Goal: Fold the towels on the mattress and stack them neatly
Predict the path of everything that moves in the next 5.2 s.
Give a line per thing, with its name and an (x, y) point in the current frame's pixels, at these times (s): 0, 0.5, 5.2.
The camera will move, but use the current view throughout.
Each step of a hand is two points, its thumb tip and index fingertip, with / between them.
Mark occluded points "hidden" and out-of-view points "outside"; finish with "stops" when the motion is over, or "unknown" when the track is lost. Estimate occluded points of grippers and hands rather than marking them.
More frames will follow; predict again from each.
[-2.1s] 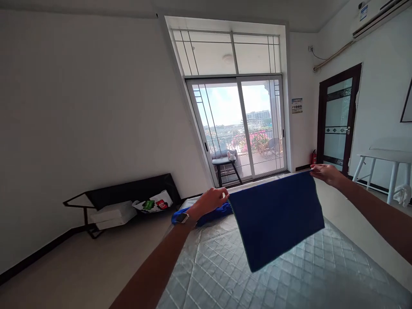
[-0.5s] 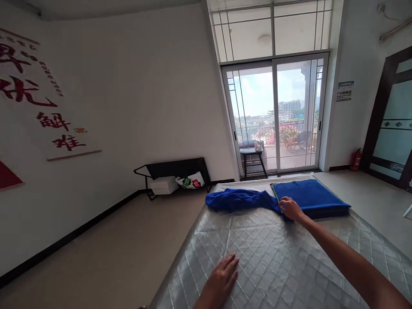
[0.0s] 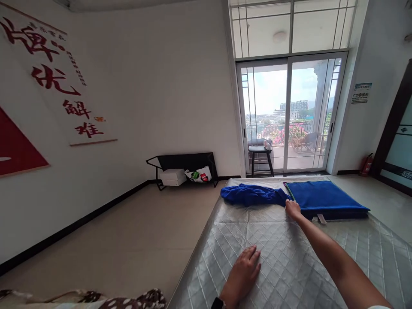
blue towel with white tag: (255, 194) (263, 203) outside
right hand: (289, 206)/(286, 205) (285, 238)/(282, 242) (257, 288)/(241, 270)

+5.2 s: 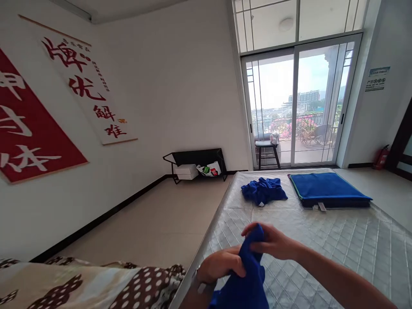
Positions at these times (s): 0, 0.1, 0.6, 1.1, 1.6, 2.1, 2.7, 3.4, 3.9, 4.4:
blue towel with white tag: (246, 279) (247, 292) outside (314, 301) outside outside (292, 227) (268, 270) (258, 275) (313, 298)
right hand: (253, 245)/(243, 236) (264, 237)/(264, 236) (319, 262)/(307, 262) (344, 251)/(331, 245) (328, 251)/(331, 247) (297, 253)/(296, 245) (384, 278)/(367, 265) unknown

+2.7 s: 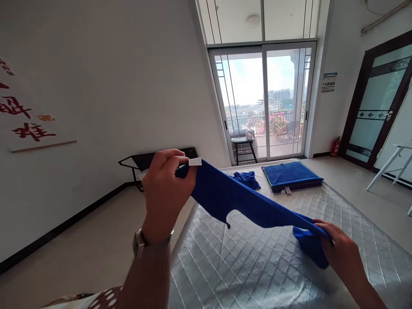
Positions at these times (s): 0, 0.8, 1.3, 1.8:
blue towel with white tag: (251, 206) (232, 244) (229, 255) (267, 255)
left hand: (194, 158)/(191, 162) (172, 197)/(169, 196) unknown

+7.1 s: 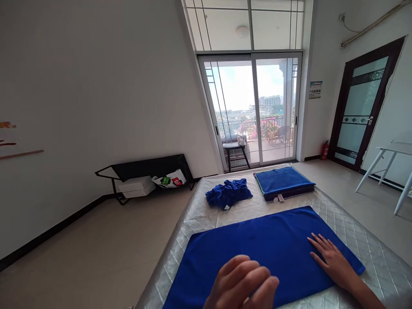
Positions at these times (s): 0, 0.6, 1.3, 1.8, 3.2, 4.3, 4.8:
right hand: (309, 253)/(306, 239) (248, 235)/(246, 225) (301, 214)/(302, 205) (261, 223)/(259, 212) (293, 215)/(292, 207) (307, 213)/(309, 206) (307, 212)/(309, 204)

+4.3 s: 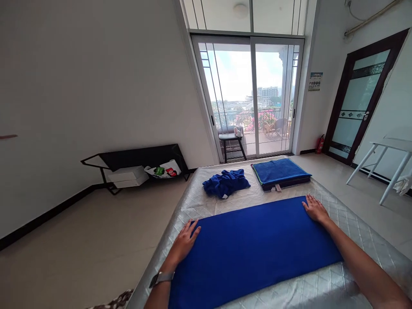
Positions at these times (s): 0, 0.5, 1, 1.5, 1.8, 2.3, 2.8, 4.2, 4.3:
left hand: (198, 227)/(198, 219) (207, 280)/(205, 257) (206, 281)/(205, 259) (204, 285)/(204, 260) (203, 283)/(203, 261) (210, 223)/(208, 215) stops
right hand: (303, 201)/(305, 195) (303, 201)/(305, 193) (232, 264)/(232, 239) (313, 233)/(312, 219) (314, 224)/(313, 215) (250, 225)/(250, 213) (301, 201)/(303, 194) stops

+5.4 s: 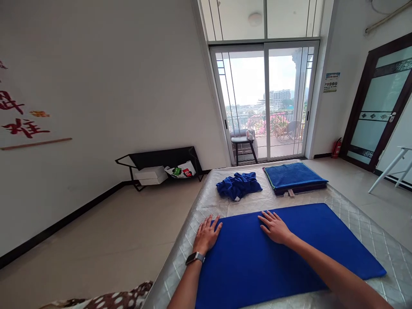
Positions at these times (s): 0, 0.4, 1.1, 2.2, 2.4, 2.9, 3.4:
right hand: (261, 224)/(258, 215) (308, 210)/(308, 202) (293, 208)/(292, 201) (317, 207)/(317, 200) (295, 209)/(293, 200) (280, 217)/(279, 208) (318, 208)/(319, 202)

